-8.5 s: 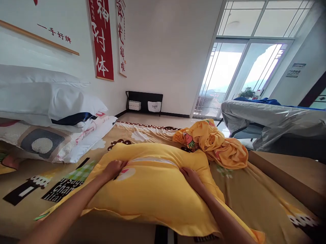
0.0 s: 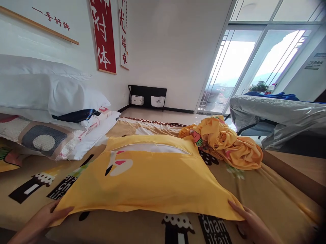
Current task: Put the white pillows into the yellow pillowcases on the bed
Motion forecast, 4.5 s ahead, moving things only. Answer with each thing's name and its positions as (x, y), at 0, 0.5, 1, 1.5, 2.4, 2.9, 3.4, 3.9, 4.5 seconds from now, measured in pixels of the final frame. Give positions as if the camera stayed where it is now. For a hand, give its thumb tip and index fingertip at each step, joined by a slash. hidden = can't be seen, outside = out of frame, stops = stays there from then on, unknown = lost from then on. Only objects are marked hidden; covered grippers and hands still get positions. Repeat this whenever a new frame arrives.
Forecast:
yellow pillowcase with white pillow inside: hidden (154, 174) (156, 175) (156, 176) (154, 170) (155, 170) (155, 168) (153, 168) (155, 165)

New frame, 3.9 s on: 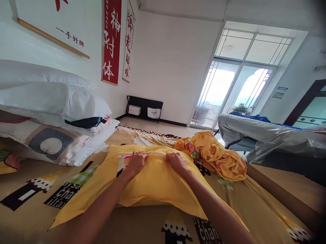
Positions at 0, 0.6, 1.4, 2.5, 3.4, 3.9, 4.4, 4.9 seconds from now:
yellow pillowcase with white pillow inside: (152, 176) (155, 173) (154, 174) (155, 179) (157, 177) (153, 195) (153, 195) (163, 181)
left hand: (146, 156)/(148, 160) (151, 147)/(154, 150) (148, 157)/(146, 156) (132, 153)/(131, 155) (125, 137)/(118, 150) (138, 164)/(133, 172) (136, 163)/(132, 169) (127, 136)/(120, 146)
right hand: (167, 159)/(166, 162) (166, 152)/(165, 156) (168, 158)/(166, 159) (194, 168)/(192, 169) (199, 166)/(201, 172) unknown

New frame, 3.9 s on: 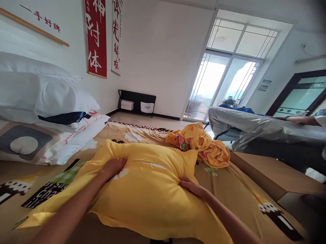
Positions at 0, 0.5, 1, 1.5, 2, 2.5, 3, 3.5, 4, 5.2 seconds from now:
yellow pillowcase with white pillow inside: (144, 187) (144, 186) (156, 171) (153, 173) (146, 179) stops
left hand: (127, 158)/(122, 166) (125, 157)/(122, 163) (112, 131)/(106, 142) (133, 143)/(131, 146) (171, 164)/(170, 158) (175, 160)/(175, 162) (176, 160)/(177, 166) (178, 161)/(178, 163) (177, 160)/(178, 163) (177, 158)/(174, 161)

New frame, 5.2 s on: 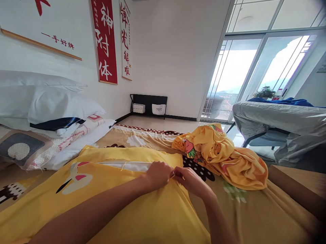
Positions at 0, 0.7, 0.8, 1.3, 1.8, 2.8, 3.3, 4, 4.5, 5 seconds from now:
yellow pillowcase with white pillow inside: (125, 200) (128, 199) (128, 199) (125, 196) (106, 192) (101, 189) (103, 188) (106, 187) (106, 186) (109, 185)
left hand: (172, 174)/(169, 177) (149, 167)/(147, 172) (144, 167)/(142, 171) (118, 160)/(113, 163) (110, 164)/(109, 170) (91, 165)/(89, 171) (90, 170)/(87, 175) (82, 167)/(80, 172) (70, 167)/(68, 171) (61, 167)/(61, 172)
right hand: (176, 176)/(176, 180) (176, 182)/(179, 187) (177, 185)/(180, 187) (177, 187)/(181, 188) (126, 180)/(119, 171) (113, 173)/(112, 182) (107, 182)/(96, 176) (108, 175)/(102, 173) (112, 175)/(103, 178) (111, 176)/(102, 180)

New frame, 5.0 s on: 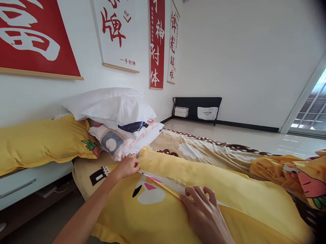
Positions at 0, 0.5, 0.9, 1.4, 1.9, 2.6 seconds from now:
left hand: (136, 166)/(136, 171) (135, 165)/(136, 169) (133, 164)/(134, 169) (170, 181)/(171, 178) (170, 180)/(169, 182) (178, 198)/(186, 186)
right hand: (192, 199)/(181, 199) (192, 201)/(182, 202) (197, 195)/(188, 193) (202, 190)/(198, 189) (197, 189)/(196, 194) (181, 208)/(178, 188)

